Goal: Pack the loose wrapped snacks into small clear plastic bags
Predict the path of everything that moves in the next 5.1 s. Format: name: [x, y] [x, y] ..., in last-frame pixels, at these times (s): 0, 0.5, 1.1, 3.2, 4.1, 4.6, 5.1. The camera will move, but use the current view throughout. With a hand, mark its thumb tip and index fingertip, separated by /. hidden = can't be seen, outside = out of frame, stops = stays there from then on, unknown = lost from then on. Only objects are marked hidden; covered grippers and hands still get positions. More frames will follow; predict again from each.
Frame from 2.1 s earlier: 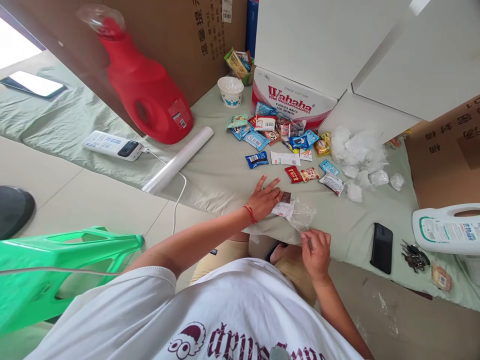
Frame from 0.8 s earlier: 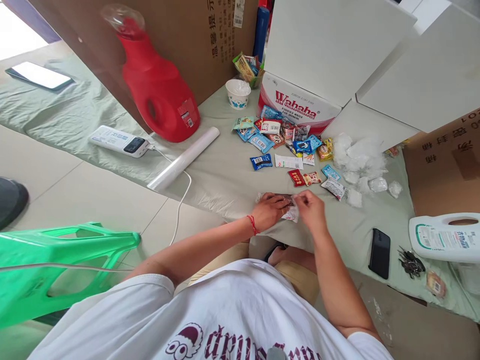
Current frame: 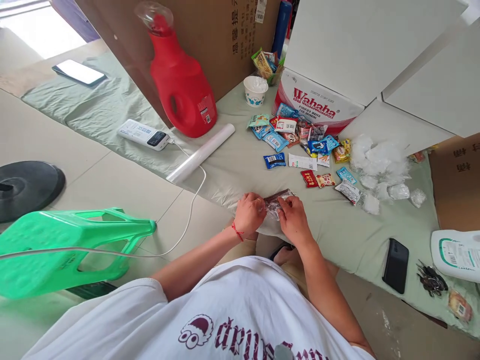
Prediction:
brown and white snack packet: [276, 202] [289, 200] [291, 205] [416, 161] stops
clear plastic wrap piece: [275, 207] [291, 203] [293, 207] [416, 161] stops
clear plastic wrap sheet: [418, 198] [418, 198] [418, 198] [434, 196] [290, 203] [315, 207] [315, 207]
left hand: [264, 210]/[264, 209] [277, 202]/[284, 201] [296, 226]/[296, 202] [268, 191]/[267, 189] [279, 198]/[271, 201] [244, 117]/[246, 119] [252, 102]/[257, 96]
right hand: [280, 209]/[276, 198] [280, 209]/[274, 199] [307, 219]/[304, 210] [431, 195]/[435, 197] [306, 211]/[305, 214] [333, 217]/[333, 220] [325, 216]/[325, 219]

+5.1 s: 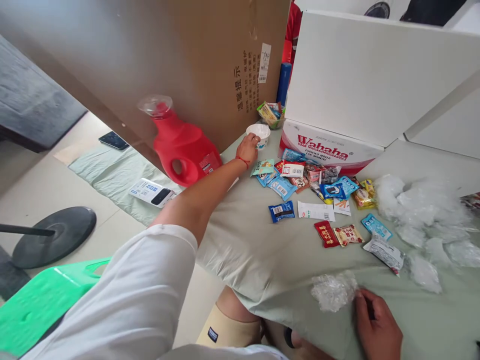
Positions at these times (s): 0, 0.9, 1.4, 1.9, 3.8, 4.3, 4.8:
clear plastic wrap sheet: [334, 290] [334, 290] [360, 300] [380, 307] [361, 276] [361, 277] [375, 275]
white paper cup: [259, 135] [351, 204] [446, 280] outside outside stops
crumpled plastic wrap ball: [425, 272] [425, 272] [425, 272] [425, 272] [425, 272] [427, 225] [424, 239]
crumpled plastic wrap ball: [465, 253] [465, 253] [465, 253] [465, 253] [465, 253] [449, 220] [459, 236]
left hand: [258, 150]/[263, 144] [344, 225]/[346, 225] outside [383, 308]/[376, 309] [372, 277]/[362, 277] [373, 281]/[363, 280] [377, 258]/[362, 268]
right hand: [357, 296]/[358, 295] [405, 282]/[368, 250] outside/[460, 277] [472, 207]/outside unknown

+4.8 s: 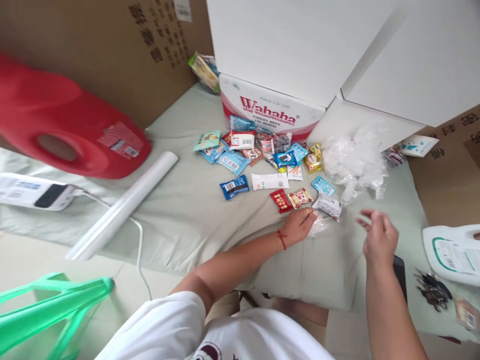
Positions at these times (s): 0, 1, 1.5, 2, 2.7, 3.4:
clear plastic wrap sheet: [318, 225] [316, 230] [315, 232] [316, 233] [298, 219] [286, 210]
clear plastic bowl: [207, 76] [200, 93] [196, 102] [261, 139] [272, 97] [432, 202]

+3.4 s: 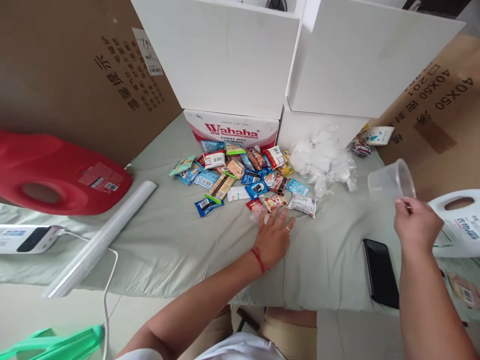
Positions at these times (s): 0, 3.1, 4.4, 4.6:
clear plastic wrap sheet: [259, 216] [229, 234] [249, 245] [244, 234]
clear plastic bowl: [391, 184] [373, 159] stops
left hand: [288, 237]/[299, 224] [213, 230]/[221, 228] [235, 248]/[233, 245] [222, 239]/[220, 241]

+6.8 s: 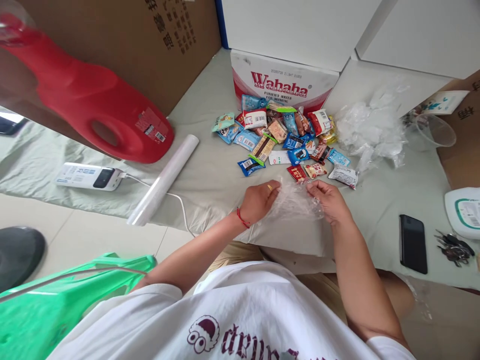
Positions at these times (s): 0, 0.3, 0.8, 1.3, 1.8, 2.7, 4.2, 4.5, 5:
clear plastic wrap sheet: [294, 202] [281, 200] [280, 205] [267, 205] [301, 215] [293, 207] [287, 216] stops
green-ended cracker pack: [263, 149] [263, 149] [263, 149] [263, 149] [263, 149] [263, 149] [283, 204] [284, 207] [285, 209]
green-ended cracker pack: [282, 108] [282, 108] [282, 108] [282, 108] [282, 108] [282, 108] [282, 108] [282, 108] [276, 116]
left hand: [280, 190]/[281, 192] [254, 172]/[252, 176] [262, 173]/[259, 183] [225, 200]/[224, 207] [282, 210]/[276, 216] [249, 188]/[252, 183] [271, 202]/[273, 183] [262, 204]/[262, 181] [261, 207]/[261, 182]
right hand: [305, 186]/[306, 192] [320, 193]/[321, 199] [284, 213]/[288, 198] [296, 199]/[296, 206] [319, 203]/[319, 206] [331, 201]/[328, 195] [281, 211]/[279, 192] [285, 215]/[282, 198] [281, 124]/[282, 108]

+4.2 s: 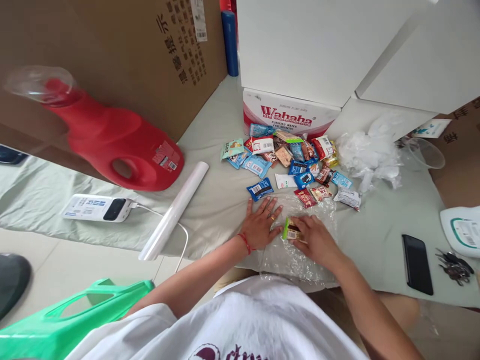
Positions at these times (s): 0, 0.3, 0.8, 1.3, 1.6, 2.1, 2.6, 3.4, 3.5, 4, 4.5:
clear plastic wrap sheet: [300, 245] [300, 245] [300, 245] [300, 245] [300, 245] [300, 245] [300, 245] [300, 245] [300, 245] [300, 238] [295, 232]
green-ended cracker pack: [289, 137] [289, 137] [284, 144] [273, 159] [274, 157] [297, 187] [298, 234] stops
left hand: [282, 228]/[283, 208] [274, 230]/[272, 206] [272, 234]/[271, 207] [273, 233]/[272, 208] [272, 246]/[270, 208] [265, 251]/[272, 210] [266, 252]/[271, 210] [258, 255]/[262, 214] [255, 253]/[265, 224] [255, 245]/[261, 225] [262, 236]/[267, 212]
right hand: [294, 239]/[291, 219] [297, 242]/[293, 224] [289, 152]/[291, 138] [281, 168]/[285, 164] [275, 169]/[280, 159] [308, 187]/[301, 184] [302, 239]/[299, 222] [299, 243]/[293, 222] [303, 252]/[298, 230] [313, 269]/[301, 267] [308, 233]/[299, 230]

